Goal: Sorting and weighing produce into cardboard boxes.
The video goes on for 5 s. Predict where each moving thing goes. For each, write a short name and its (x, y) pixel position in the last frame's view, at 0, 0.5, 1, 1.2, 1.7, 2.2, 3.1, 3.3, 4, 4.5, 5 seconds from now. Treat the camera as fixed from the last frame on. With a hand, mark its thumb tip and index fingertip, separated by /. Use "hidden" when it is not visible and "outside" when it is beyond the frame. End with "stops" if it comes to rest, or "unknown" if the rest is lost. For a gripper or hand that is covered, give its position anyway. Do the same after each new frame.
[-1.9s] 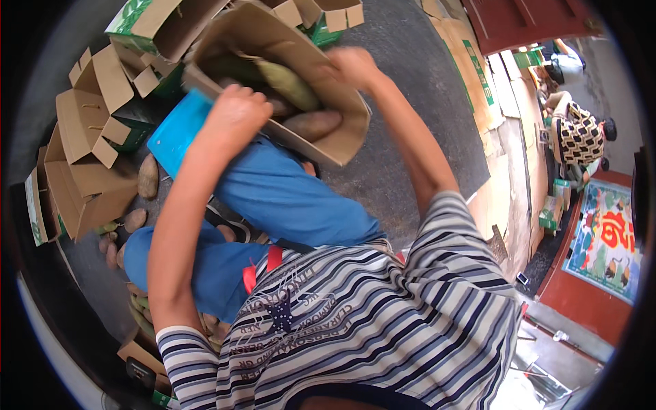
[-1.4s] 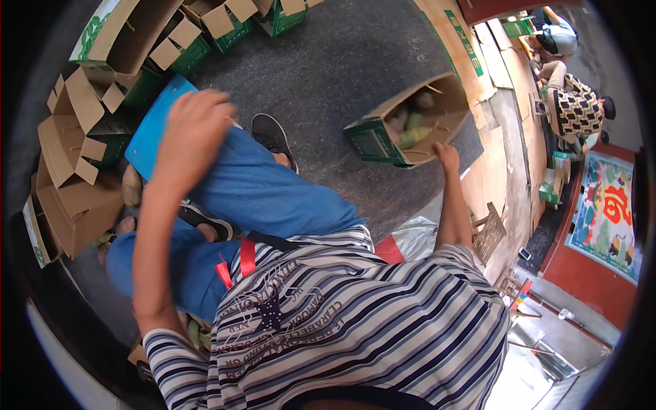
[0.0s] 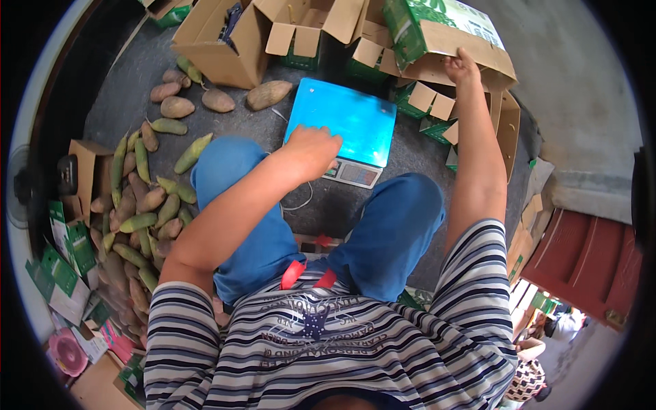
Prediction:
green and brown cardboard box: (449, 39) (426, 56) (339, 95) (333, 92) (349, 86) (335, 93) (337, 94) (345, 95) (332, 99) (328, 92) (337, 98)
long green radish: (150, 280) (150, 280) (150, 280) (150, 280) (150, 280) (148, 283) (180, 139) (284, 95) hidden hidden hidden
reddish-brown radish: hidden (167, 251) (167, 251) (167, 251) (167, 251) (167, 251) (167, 251) (167, 251) (167, 251) (167, 251) (176, 239)
left hand: (328, 165)/(324, 149) (338, 168)/(335, 152) (334, 171)/(333, 154) (340, 168)/(340, 156) (259, 138)/(251, 120) (168, 289)/(159, 300) (195, 160)/(188, 150) (272, 119)/(256, 86) (194, 182)/(189, 170) (206, 271)/(206, 259) (198, 264)/(195, 252)
right hand: (455, 43)/(454, 45) (480, 85)/(472, 84) (385, 136)/(383, 124) (382, 135)/(379, 111) (384, 132)/(383, 120) (381, 130)/(381, 120) (372, 133)/(370, 128) (373, 129)/(368, 127) (375, 133)/(372, 120) (383, 128)/(380, 115) (377, 133)/(374, 120)

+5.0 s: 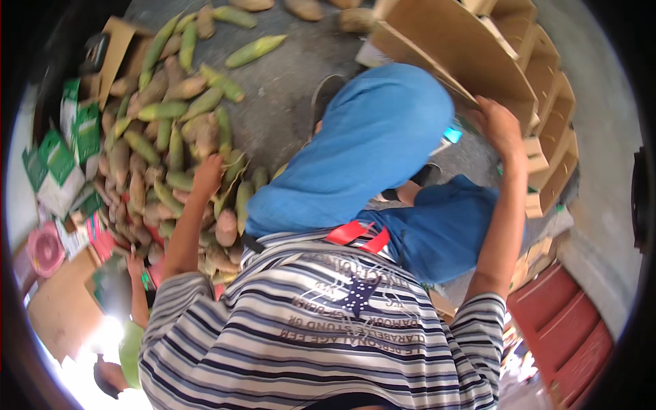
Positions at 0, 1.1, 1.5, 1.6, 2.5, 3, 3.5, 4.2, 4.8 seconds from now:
reddish-brown radish: (207, 135) (276, 136) (277, 131) (278, 120) hidden hidden hidden hidden hidden
green radish: (180, 181) (180, 181) (180, 181) (180, 181) (180, 181) (187, 177) (222, 143) (464, 75) (464, 75)
left hand: (220, 169)/(221, 155) (277, 136)/(262, 126) (285, 134)/(276, 138) (283, 121)/(277, 122) (311, 62)/(304, 46) (204, 174)/(189, 191) (210, 134)/(218, 140) (400, 32)/outside (234, 186)/(228, 188)

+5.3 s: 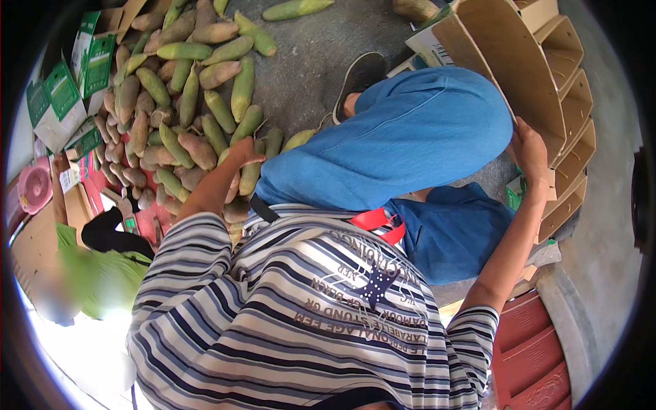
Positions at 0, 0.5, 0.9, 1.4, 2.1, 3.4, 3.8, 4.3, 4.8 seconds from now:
green and brown cardboard box: (500, 70) (500, 70) (501, 77) (501, 79) (503, 78) (506, 84) (496, 80) (498, 75) (499, 67)
green radish: (230, 156) (262, 130) (293, 79) outside (504, 63) stops
green radish with long root: hidden hidden (252, 129) (252, 129) (272, 78) (471, 25) (499, 86) stops
left hand: (262, 160)/(248, 144) (275, 120)/(259, 102) (303, 79)/(292, 56) outside (270, 79)/(261, 65) (457, 42)/(476, 1) (317, 89)/(315, 70) (237, 146)/(230, 138) (259, 124)/(258, 107)
right hand: (510, 131)/(514, 117) (510, 131)/(514, 118) (506, 131)/(510, 119) (501, 127)/(502, 120) (502, 131)/(505, 122) (497, 127)/(497, 120) (495, 128)/(498, 118) (505, 129)/(509, 116) (507, 132)/(511, 120)

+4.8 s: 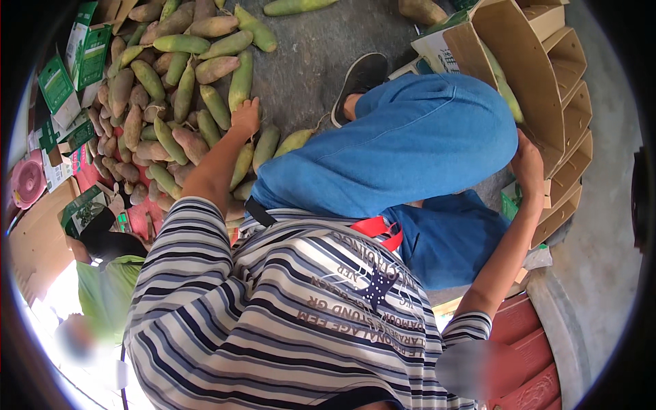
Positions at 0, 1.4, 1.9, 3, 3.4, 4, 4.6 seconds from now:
green and brown cardboard box: (504, 77) (528, 101) (535, 125) (571, 165) (523, 102) (518, 90) (520, 94)
green radish: (244, 123) (491, 58) stops
left hand: (256, 120)/(256, 102) (419, 40)/(414, 16) (380, 6)/(386, 2) (537, 117)/(560, 101) (483, 95)/(490, 84) (476, 94)/(480, 86) (481, 101)/(484, 93)
right hand: (508, 142)/(512, 130) (499, 138)/(503, 134) (524, 128)/(527, 130) (572, 154)/(570, 155) (494, 386)/(504, 370) (591, 240)/(575, 235) (538, 86)/(543, 89)

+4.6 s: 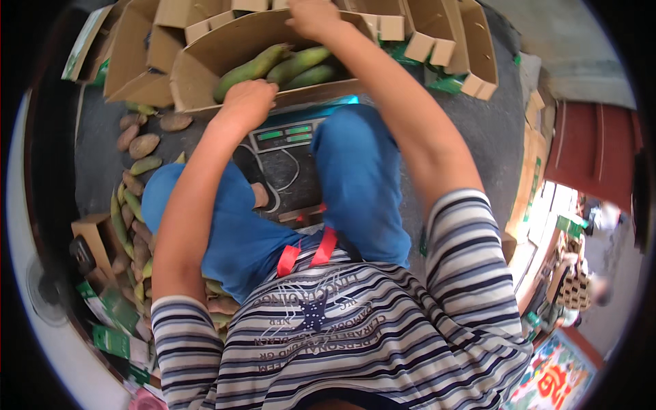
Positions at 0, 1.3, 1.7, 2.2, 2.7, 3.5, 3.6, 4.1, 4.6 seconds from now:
green and brown cardboard box: (269, 64) (481, 203) (466, 215) stops
green and brown cardboard box: (472, 51) (472, 51) (472, 51) (464, 54) (456, 130) (526, 75) (469, 56) (262, 75) (257, 87)
left hand: (270, 105)/(265, 98) (319, 116)/(327, 105) (258, 117)/(253, 106) (252, 128)/(244, 115) (264, 118)/(257, 103) (267, 122)/(258, 109) (267, 129)/(259, 115) (271, 146)/(262, 129) (291, 134)/(283, 119)
right hand: (287, 22)/(293, 15) (489, 224)/(488, 231) (491, 127)/(493, 120) (446, 79)/(450, 85) (444, 167)/(451, 173) (532, 111)/(530, 107) (491, 87)/(492, 77) (303, 97)/(309, 86) (309, 99)/(297, 76)

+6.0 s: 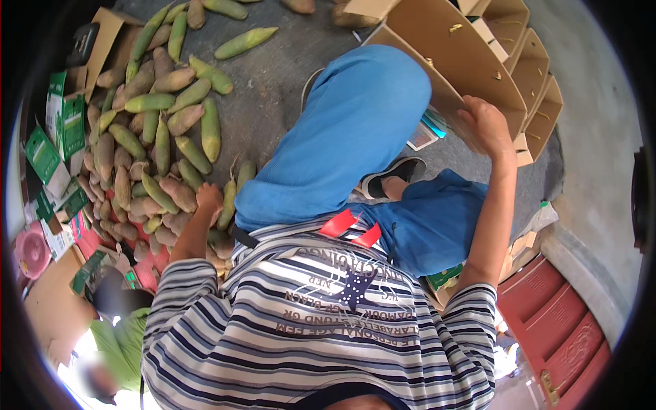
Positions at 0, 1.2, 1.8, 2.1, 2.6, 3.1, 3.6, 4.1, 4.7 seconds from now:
green and brown cardboard box: (451, 67) (452, 68) (455, 85) (452, 79) (452, 66) (450, 67) (444, 65) (443, 65) (456, 69)
reddish-brown radish: (210, 208) (424, 3) hidden hidden hidden hidden hidden hidden (436, 74)
green radish: (246, 175) (246, 175) (246, 175) (246, 175) (245, 178) (245, 165) (262, 76) (267, 51) hidden
green radish: (227, 204) (227, 204) (227, 204) (227, 204) (227, 204) (227, 204) (227, 204) (249, 120) (559, 68)
left hand: (217, 198)/(212, 189) outside (353, 12)/outside (240, 149)/(235, 138) (245, 187)/(235, 171) (252, 168)/(234, 157) (264, 85)/(248, 74) (259, 137)/(242, 135) (382, 38)/outside
right hand: (461, 111)/(464, 104) (449, 101)/(444, 97) (453, 107)/(453, 97) (458, 105)/(459, 97) (462, 107)/(463, 94) (460, 109)/(461, 96) (461, 110)/(462, 98) (460, 110)/(461, 98) (449, 111)/(451, 104)

